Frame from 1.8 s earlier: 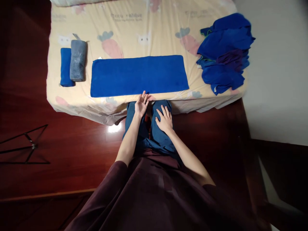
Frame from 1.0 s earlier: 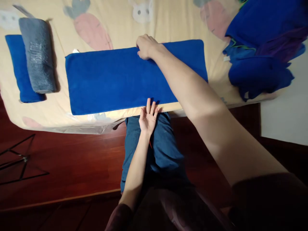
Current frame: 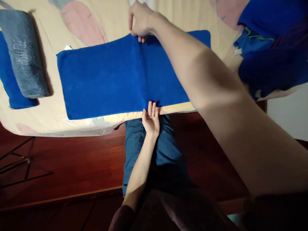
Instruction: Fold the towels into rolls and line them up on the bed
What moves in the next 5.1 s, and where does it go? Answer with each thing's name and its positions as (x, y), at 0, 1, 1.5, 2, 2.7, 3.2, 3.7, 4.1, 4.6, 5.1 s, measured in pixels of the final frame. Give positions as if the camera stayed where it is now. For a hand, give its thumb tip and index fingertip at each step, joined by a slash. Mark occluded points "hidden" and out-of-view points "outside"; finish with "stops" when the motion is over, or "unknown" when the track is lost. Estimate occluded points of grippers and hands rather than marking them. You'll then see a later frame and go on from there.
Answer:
blue towel: (138, 74) (135, 74) (136, 73) (158, 92) hidden hidden hidden hidden (136, 92) (141, 108)
left hand: (142, 109)/(147, 101) (141, 110)/(143, 102) (141, 110)/(145, 104) (58, 139)/(84, 131) unknown
right hand: (134, 34)/(138, 33) (128, 40)/(133, 35) (127, 37)/(133, 30) unknown

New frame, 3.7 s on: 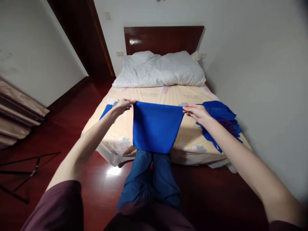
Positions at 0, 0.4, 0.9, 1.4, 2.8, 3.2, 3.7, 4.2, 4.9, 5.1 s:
blue towel: (156, 126) (155, 101) (153, 122) (153, 127) (153, 124) (153, 124) (153, 120) stops
left hand: (138, 100)/(132, 101) (134, 97)/(131, 98) (138, 135)/(136, 136) (136, 139)/(134, 142) (140, 111)/(139, 111) (141, 114)/(140, 113) (151, 116)/(150, 111) (149, 116)/(148, 112) (145, 134)/(145, 128) (142, 138)/(142, 132)
right hand: (181, 107)/(185, 106) (176, 104)/(181, 103) (164, 137)/(168, 138) (167, 143)/(173, 145) unknown

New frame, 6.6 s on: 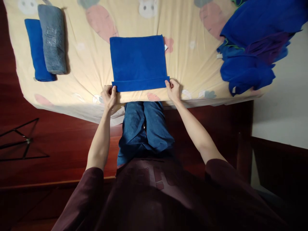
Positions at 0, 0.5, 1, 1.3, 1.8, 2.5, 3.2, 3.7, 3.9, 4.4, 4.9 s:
left hand: (114, 86)/(115, 90) (114, 85)/(114, 89) (115, 86)/(114, 86) (116, 86)/(109, 81) (125, 94)/(119, 85) (118, 87)/(118, 84) (113, 85)/(114, 85) (113, 85)/(111, 83) (111, 85)/(105, 79) (123, 92)/(118, 82) (117, 86)/(116, 82)
right hand: (166, 80)/(167, 86) (166, 79)/(165, 83) (166, 80)/(165, 81) (169, 82)/(169, 76) (160, 89)/(162, 78) (165, 86)/(162, 79) (168, 82)/(167, 80) (170, 82)/(169, 77) (172, 82)/(173, 74) (161, 88)/(161, 78) (166, 84)/(162, 78)

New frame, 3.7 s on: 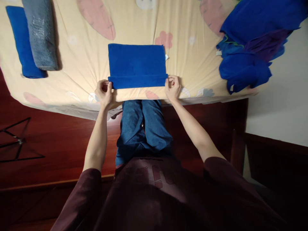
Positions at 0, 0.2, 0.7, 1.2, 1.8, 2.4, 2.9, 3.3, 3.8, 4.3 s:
blue towel: (138, 67) (137, 66) (137, 66) (137, 66) (138, 75) (138, 74) (138, 74) (138, 75) (137, 81) (138, 82)
left hand: (110, 82)/(107, 81) (107, 83)/(101, 76) (121, 91)/(114, 79) (114, 84)/(113, 80) (110, 82)/(110, 81) (104, 82)/(103, 75) (122, 90)/(114, 76) (114, 84)/(113, 79) (109, 82)/(108, 80) (110, 80)/(108, 80)
right hand: (168, 80)/(168, 74) (171, 80)/(172, 72) (159, 87)/(160, 75) (164, 82)/(160, 76) (167, 78)/(166, 72) (170, 81)/(169, 73) (160, 86)/(160, 74) (165, 83)/(160, 76) (165, 79)/(165, 75) (165, 77)/(166, 74)

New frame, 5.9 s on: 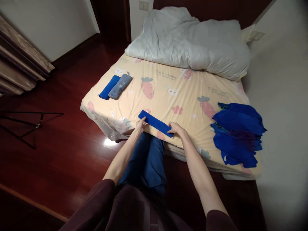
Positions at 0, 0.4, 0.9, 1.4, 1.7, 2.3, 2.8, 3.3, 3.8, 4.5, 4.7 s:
blue towel: (156, 124) (156, 122) (134, 97) (119, 82) (120, 84) (119, 86) (125, 87) stops
blue towel: (235, 151) (235, 151) (235, 151) (235, 151) (235, 151) (235, 151) (235, 151) (235, 151) (225, 146) (175, 152) (151, 160)
left hand: (147, 116)/(144, 118) (148, 111)/(145, 112) (127, 86)/(126, 85) (114, 73)/(115, 70) (116, 76)/(117, 74) (116, 76)/(116, 77) (120, 81)/(122, 80) (131, 109)/(137, 101) (136, 160)/(138, 148) (138, 168)/(138, 154) (123, 183)/(127, 177)
right hand: (168, 133)/(168, 127) (166, 134)/(166, 127) (139, 117)/(140, 114) (117, 99)/(121, 95) (118, 99)/(122, 95) (118, 100)/(120, 98) (127, 111)/(139, 99) (198, 148)/(205, 144) (239, 148)/(246, 144) (155, 156)/(154, 156) (123, 178)/(120, 179)

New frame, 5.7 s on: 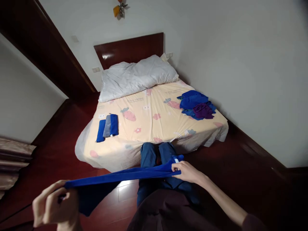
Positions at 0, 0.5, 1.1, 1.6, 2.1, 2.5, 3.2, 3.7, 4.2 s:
blue towel: (120, 178) (142, 167) (161, 145) (157, 125) (157, 146) (148, 114) (152, 125) stops
right hand: (174, 175)/(174, 174) (213, 171)/(211, 175) (211, 110)/(206, 110) (215, 115)/(213, 114) (206, 117)/(208, 116) (192, 95)/(192, 94) (185, 124)/(183, 124) (192, 130)/(188, 129) (151, 129)/(151, 124)

